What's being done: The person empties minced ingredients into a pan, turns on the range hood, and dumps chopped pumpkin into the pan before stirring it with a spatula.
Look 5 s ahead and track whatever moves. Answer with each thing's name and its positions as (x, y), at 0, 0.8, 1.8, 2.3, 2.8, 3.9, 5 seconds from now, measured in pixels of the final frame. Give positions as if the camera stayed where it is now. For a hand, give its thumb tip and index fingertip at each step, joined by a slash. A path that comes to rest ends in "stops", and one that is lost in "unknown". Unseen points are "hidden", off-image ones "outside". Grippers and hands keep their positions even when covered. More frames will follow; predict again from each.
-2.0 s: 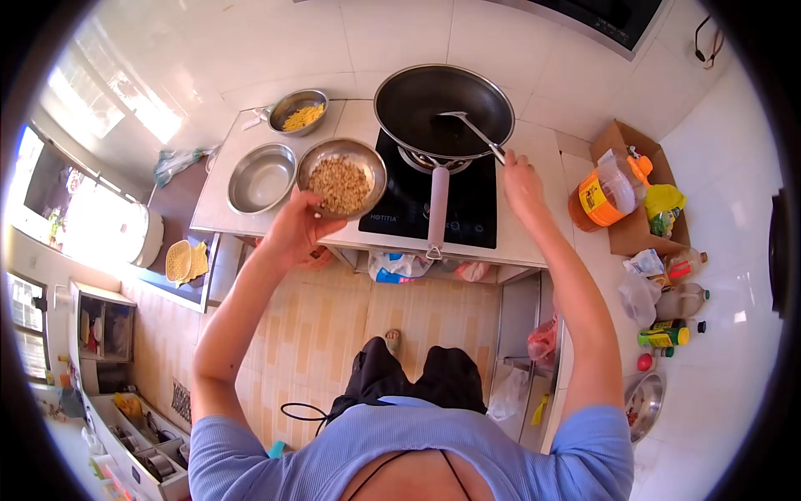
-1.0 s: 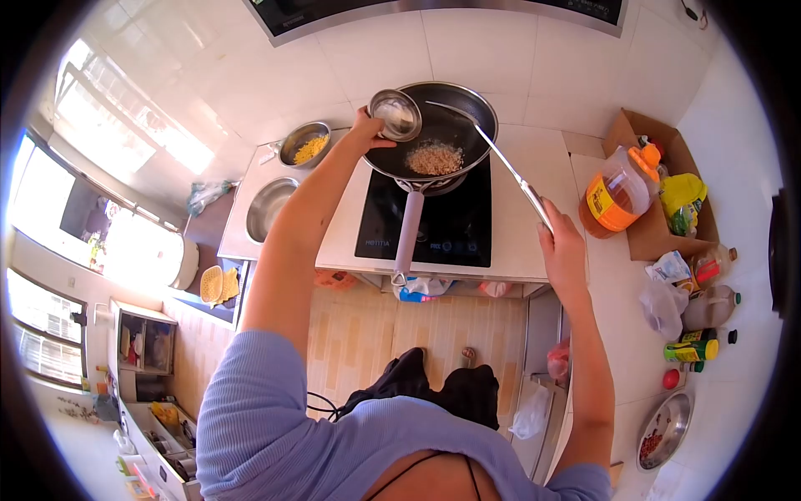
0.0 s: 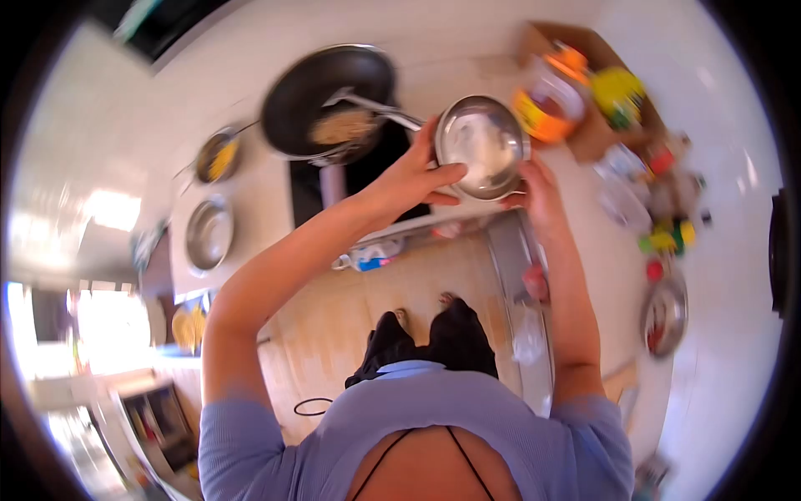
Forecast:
small steel bowl: (481, 148) (614, 245) (614, 245) (614, 245) hidden hidden hidden
metal spatula: (382, 110) (382, 110) (291, 95) (303, 113) (343, 142) stops
left hand: (460, 170)/(442, 122) (308, 233)/(321, 230) (299, 255)/(316, 246) (263, 299)/(273, 290) (216, 280)/(225, 270) (191, 328)/(196, 320) (207, 337)/(211, 330)
right hand: (521, 159)/(506, 150) (552, 212)/(550, 201) (330, 92)/(330, 83) (343, 111)/(344, 101) (107, 236)/(61, 231) unknown

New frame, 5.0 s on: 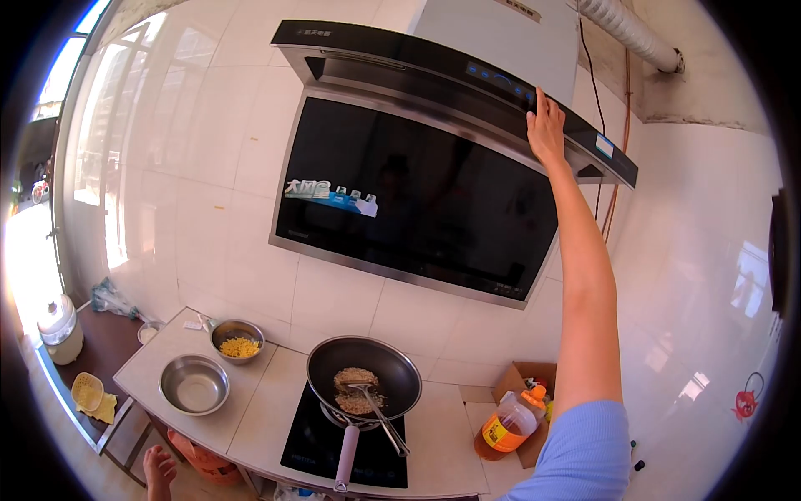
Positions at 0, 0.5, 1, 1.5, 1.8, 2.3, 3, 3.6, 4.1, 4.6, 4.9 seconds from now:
left hand: (152, 449)/(157, 447) (153, 451)/(158, 450) (155, 448)/(161, 447) (152, 453)/(158, 453) (148, 453)/(154, 453) (151, 450)/(157, 450) (149, 457)/(155, 458) (149, 463)/(155, 462) (152, 455)/(159, 455) (253, 440)/(262, 441) (262, 432)/(271, 430)
right hand: (531, 113)/(539, 88) (529, 113)/(536, 90) (432, 157)/(421, 126) (424, 129)/(420, 100) (474, 112)/(481, 91) (390, 201)/(360, 192) (534, 111)/(535, 90) (540, 115)/(534, 93) (548, 110)/(559, 87) (471, 374)/(478, 372) (538, 173)/(540, 159)

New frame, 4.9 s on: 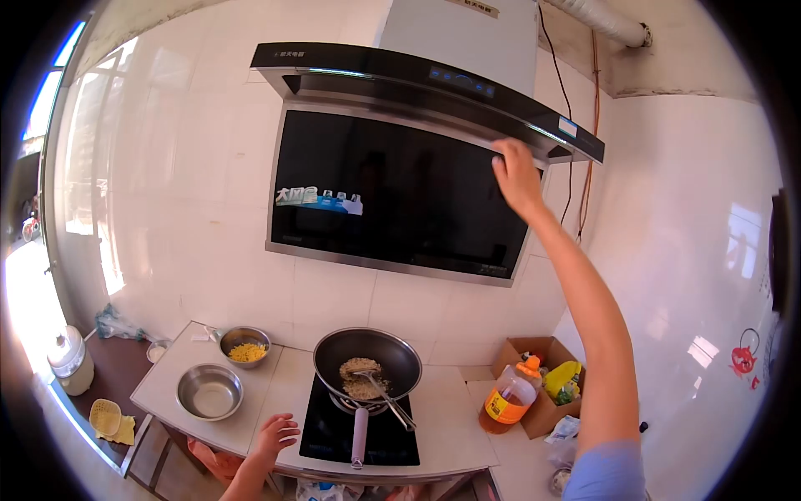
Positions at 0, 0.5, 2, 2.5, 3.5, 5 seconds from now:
metal spatula: (386, 397) (386, 397) (373, 383) (410, 386) (415, 366) (377, 366)
left hand: (281, 420)/(288, 418) (165, 463)/(168, 457) (362, 425)/(370, 426) (369, 446)/(365, 445) (355, 411)/(351, 415) (348, 420)/(357, 426)
right hand: (498, 162)/(498, 150) (496, 117)/(494, 87) (403, 412)/(400, 392) (448, 419)/(446, 402) (450, 399)/(449, 382) (408, 376)/(401, 365)

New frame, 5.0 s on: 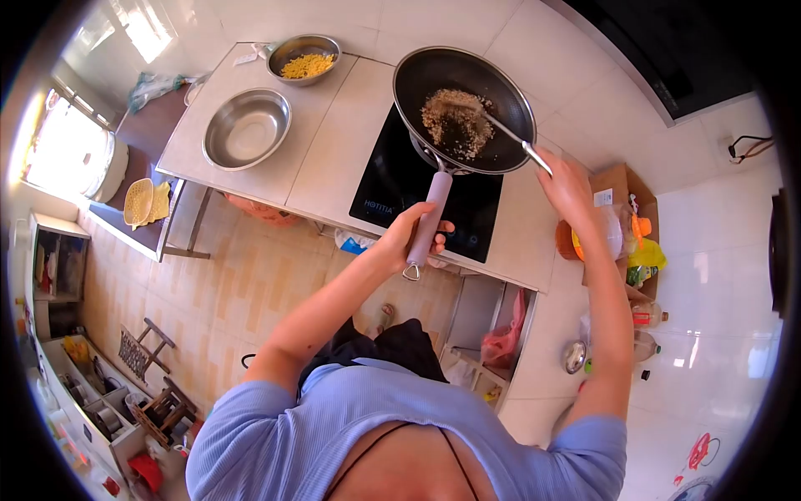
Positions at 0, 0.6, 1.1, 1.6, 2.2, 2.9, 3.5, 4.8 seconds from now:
metal spatula: (508, 133) (496, 139) (524, 109) (493, 97) (520, 157) (537, 156) hidden hidden
left hand: (435, 204)/(443, 213) (441, 213)/(441, 210) (378, 235)/(389, 231) (328, 238)/(339, 235) (300, 249)/(310, 248) (288, 254)/(297, 251) (461, 346)/(460, 345) outside
right hand: (545, 170)/(540, 147) (515, 185)/(517, 162) (548, 150)/(545, 130) (511, 134)/(515, 119) (574, 190)/(563, 168) (590, 186)/(578, 161) (529, 319)/(549, 301) outside

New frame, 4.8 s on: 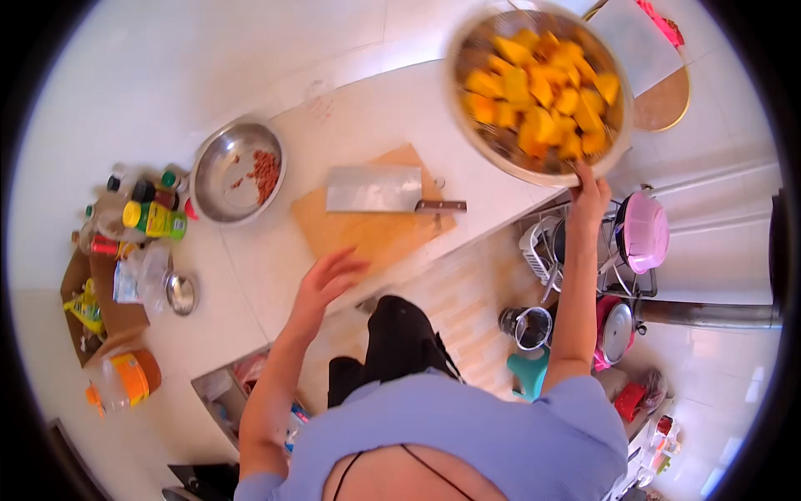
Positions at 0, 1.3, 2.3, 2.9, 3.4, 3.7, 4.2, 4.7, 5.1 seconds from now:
steel colander of pumpkin chunks: (539, 93) outside outside outside outside outside outside outside outside
left hand: (342, 276)/(345, 248) outside outside outside unknown
right hand: (577, 162)/(574, 166) outside outside outside outside outside outside outside outside

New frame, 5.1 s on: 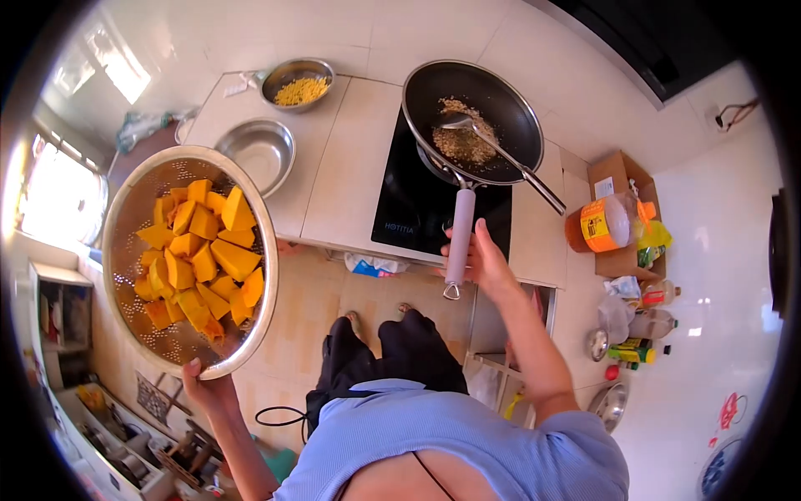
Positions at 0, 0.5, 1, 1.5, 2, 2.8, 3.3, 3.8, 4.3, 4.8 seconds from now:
metal spatula: (507, 157) (528, 135) (586, 182) (499, 120) (529, 112) (522, 112) (562, 166) (522, 131) (512, 117) (544, 136)
black wok with lilac handle: (472, 123) (503, 149) stops
steel colander of pumpkin chunks: (190, 261) (200, 262) (199, 266) (201, 259) (201, 270) (144, 221) (171, 363) (223, 429) (194, 396) (190, 331)
left hand: (192, 359)/(191, 331) (224, 396)/(205, 344) (216, 393)/(200, 348) (210, 394)/(189, 347) (193, 389)/(188, 344) (145, 297)/(145, 259) (210, 430)/(203, 414) (261, 462)/(251, 451) (237, 440)/(212, 417) (229, 409)/(218, 380)
right hand: (472, 226)/(461, 234) (579, 196)/(577, 174) (655, 227)/(650, 204) (584, 165)/(577, 144) (608, 151)/(600, 136) (585, 152)/(580, 134) (621, 186)/(612, 167) (589, 155)/(580, 137) (555, 144)/(550, 126) (601, 168)/(597, 154)

